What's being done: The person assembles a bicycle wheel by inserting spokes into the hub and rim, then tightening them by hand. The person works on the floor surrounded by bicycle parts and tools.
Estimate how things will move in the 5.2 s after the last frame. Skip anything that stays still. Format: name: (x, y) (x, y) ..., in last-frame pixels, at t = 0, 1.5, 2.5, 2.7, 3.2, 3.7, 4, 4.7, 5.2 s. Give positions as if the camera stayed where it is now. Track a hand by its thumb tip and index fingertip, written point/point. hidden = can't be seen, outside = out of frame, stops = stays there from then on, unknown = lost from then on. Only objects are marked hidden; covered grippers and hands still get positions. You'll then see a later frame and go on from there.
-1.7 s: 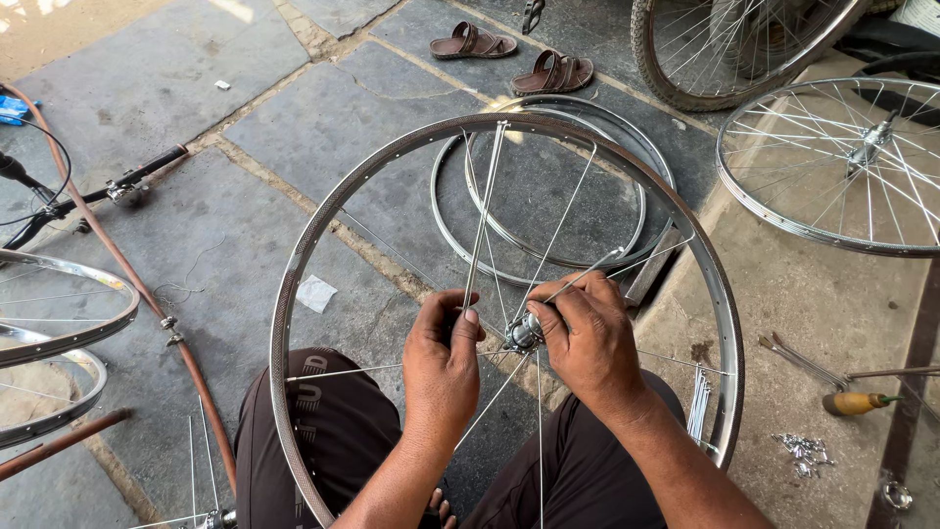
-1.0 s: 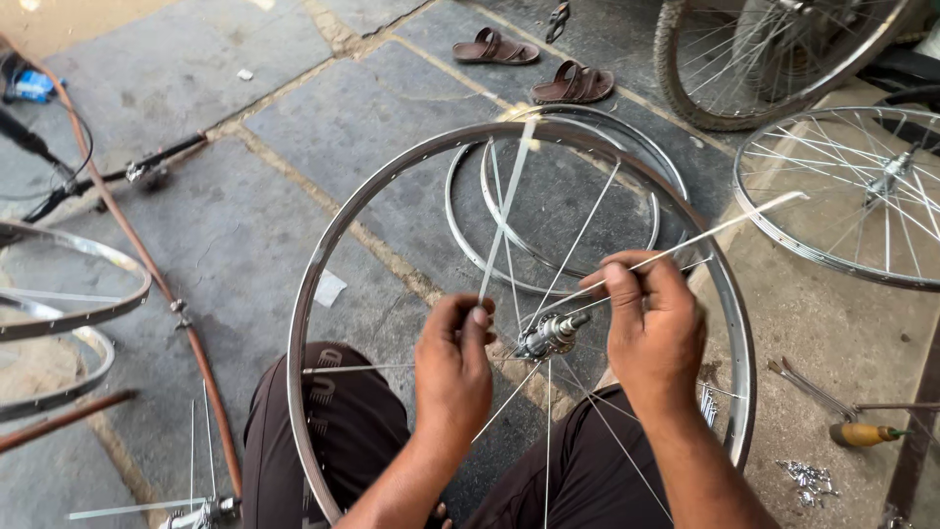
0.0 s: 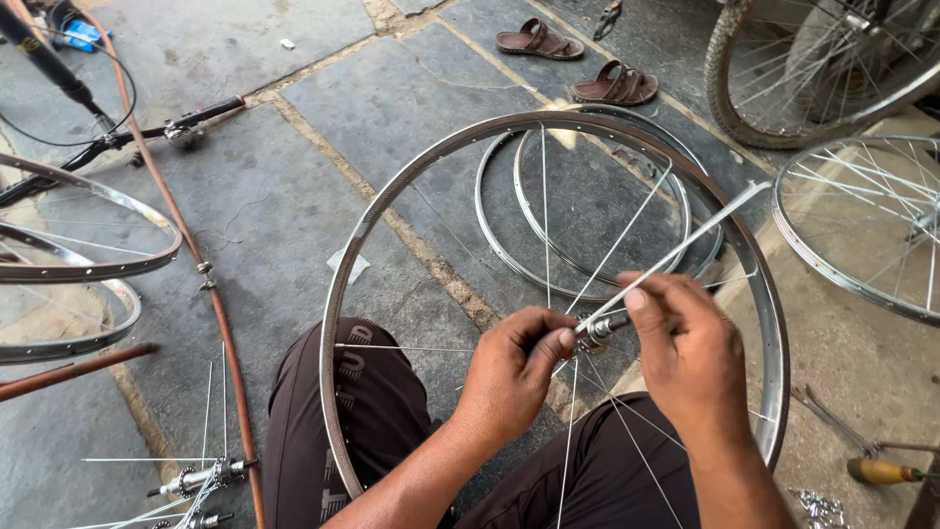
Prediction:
partly laced chrome bicycle wheel: (558, 332) (595, 335) (594, 321) (590, 314) (602, 295) (561, 295) (577, 310) (475, 255) (431, 268)
thin steel spoke: (676, 256) (588, 256) (558, 243) (572, 253) (860, 344) hidden hidden hidden hidden
left hand: (568, 329)/(571, 329) (573, 327)/(587, 336) (558, 330)/(569, 339) (561, 338)/(572, 344) (630, 387)/(612, 326) (549, 314)/(545, 285) (484, 314)/(486, 283) (193, 458)/(107, 436) (390, 434)/(334, 363)
right hand: (634, 303)/(634, 291) (650, 338)/(639, 331) (631, 332)/(637, 311) (659, 323)/(654, 299) (804, 398)/(808, 401) (759, 429)/(729, 427) (769, 385)/(758, 363) (594, 334)/(611, 296) (474, 378)/(486, 342)

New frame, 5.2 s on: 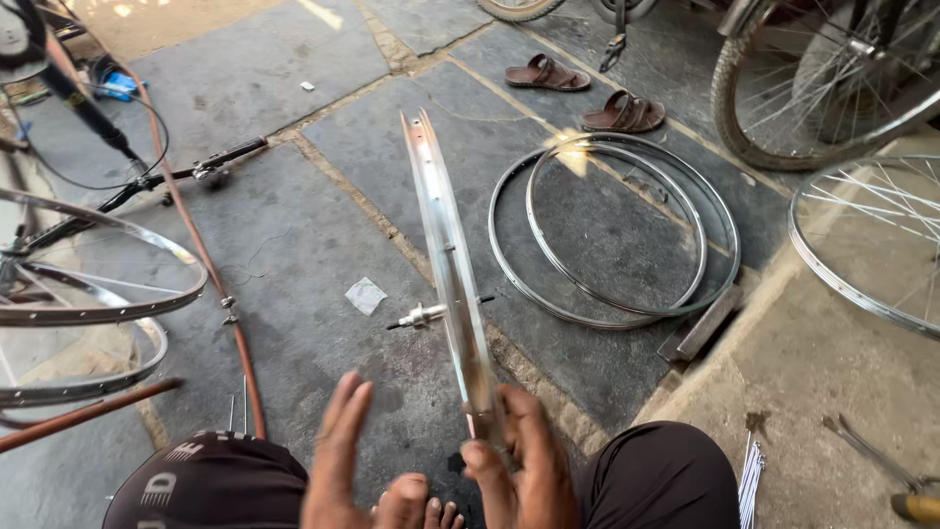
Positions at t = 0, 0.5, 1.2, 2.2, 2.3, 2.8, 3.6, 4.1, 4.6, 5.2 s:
partly laced chrome bicycle wheel: (448, 301) (422, 318) (430, 304) (474, 356) (478, 355) (478, 354) (470, 352) (486, 351) (481, 337) (463, 317)
left hand: (409, 471)/(353, 398) (383, 456)/(377, 411) (423, 355)/(405, 288) (507, 256)/(499, 260) (518, 263)/(505, 266) (469, 360)/(461, 370) (483, 287)/(512, 280) (470, 378)/(491, 344) (457, 380)/(469, 341) (441, 315)/(456, 289)
right hand: (494, 412)/(505, 375) (455, 369)/(469, 339) (470, 296)/(466, 294) (508, 318)/(506, 285) (503, 316)/(492, 300) (481, 317)/(495, 298) (520, 304)/(518, 313) (517, 334)/(500, 297) (505, 284)/(502, 273) (850, 527)/(860, 509)

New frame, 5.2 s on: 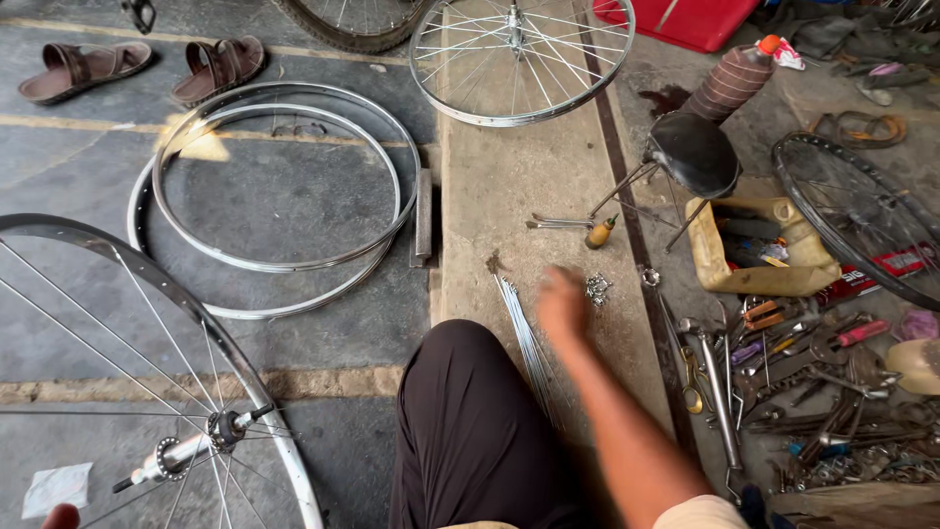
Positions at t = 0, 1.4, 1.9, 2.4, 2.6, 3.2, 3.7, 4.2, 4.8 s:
partly laced chrome bicycle wheel: (147, 419) (76, 504) outside outside outside outside outside outside outside
small metal spoke nipple: hidden (438, 273) outside hidden hidden hidden hidden hidden hidden
left hand: (36, 483)/(48, 430) (72, 499)/(71, 449) (86, 515)/(71, 459) outside/(20, 474) (55, 515)/(70, 471) (78, 469)/(97, 449) (59, 481)/(77, 444) (63, 464)/(112, 410) (58, 464)/(100, 405)
right hand: (542, 283)/(539, 267) (450, 280)/(449, 269) outside outside outside outside outside outside outside

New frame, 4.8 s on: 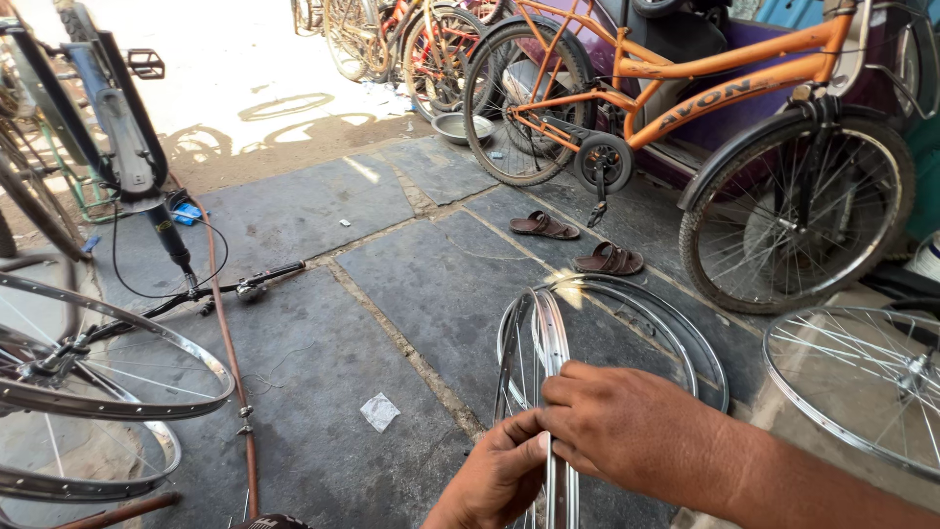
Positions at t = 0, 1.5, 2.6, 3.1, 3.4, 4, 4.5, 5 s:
partly laced chrome bicycle wheel: (533, 426) (531, 417) (493, 451) (486, 465) (487, 460) (512, 463) (512, 457) (512, 455)
left hand: (550, 433)/(568, 421) (469, 435)/(479, 437) (522, 499)/(537, 448) (517, 508)/(535, 457) (516, 509)/(535, 452) (531, 475)/(540, 470) (524, 466)/(537, 454) (520, 461)/(541, 447)
right hand: (549, 458)/(555, 437) outside (528, 445)/(535, 426) (526, 470)/(526, 444) (526, 464)/(523, 437) (533, 494)/(535, 461) (521, 488)/(520, 453) (523, 488)/(530, 458)

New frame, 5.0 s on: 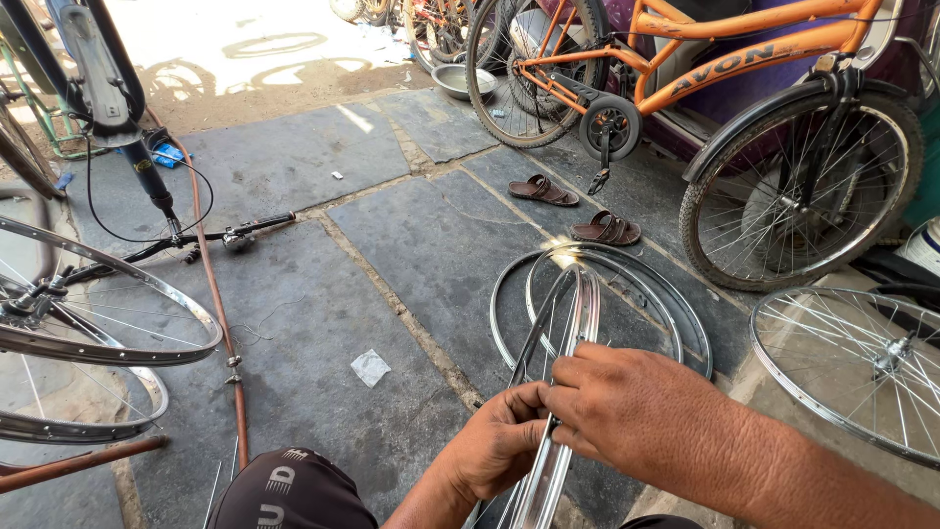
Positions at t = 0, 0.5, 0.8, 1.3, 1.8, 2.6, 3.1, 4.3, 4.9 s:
partly laced chrome bicycle wheel: (543, 408) (540, 413) (539, 410) (530, 403) (510, 408) (497, 404) (518, 405) (514, 391) (511, 390)
left hand: (550, 415)/(569, 403) (544, 411)/(556, 405) (532, 401)/(543, 391) (537, 398)/(536, 389) (512, 449)/(503, 414) (519, 385)/(532, 377) (533, 381)/(546, 385) (476, 370)/(489, 366) (477, 386)/(484, 371)
right hand: (558, 439)/(563, 412) (555, 431)/(552, 406) (603, 381)/(609, 375) (545, 396)/(542, 390) (507, 379)/(504, 367) (526, 393)/(522, 411) (540, 376)/(545, 377) (755, 524)/(758, 498) outside

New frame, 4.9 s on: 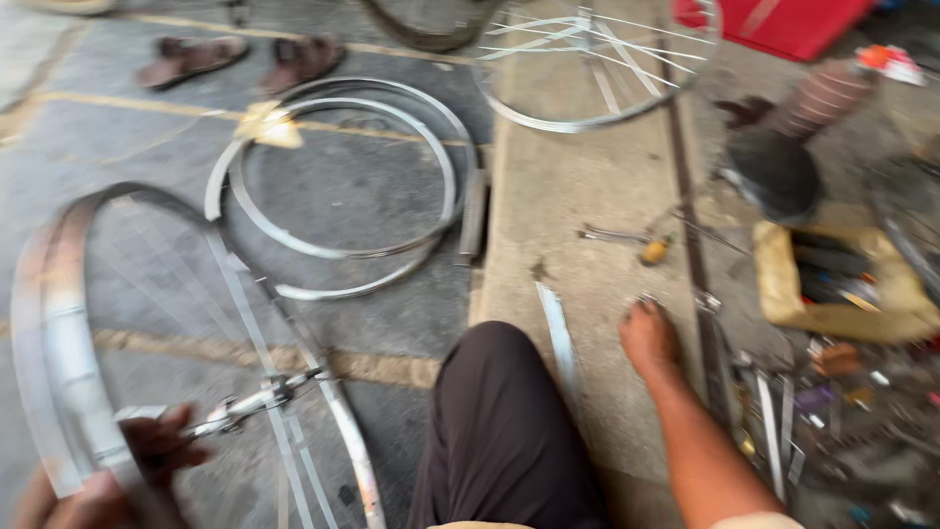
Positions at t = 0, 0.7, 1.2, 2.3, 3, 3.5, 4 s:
partly laced chrome bicycle wheel: (198, 397) (138, 456) (85, 492) (133, 431) (154, 405) (163, 388) (140, 389)
small metal spoke nipple: hidden (166, 390) (83, 432) hidden hidden hidden hidden
left hand: (117, 457)/(146, 408) (164, 444)/(173, 385) (141, 464)/(149, 401) (197, 412)/(206, 397) (198, 394)/(212, 368) (203, 390)/(224, 355) (161, 375)/(207, 342)
right hand: (628, 316)/(632, 313) (191, 393)/(175, 365) (81, 442)/(95, 410) (173, 461)/(175, 406) (194, 429)/(211, 380) (211, 415)/(209, 372) (153, 458)/(153, 418)

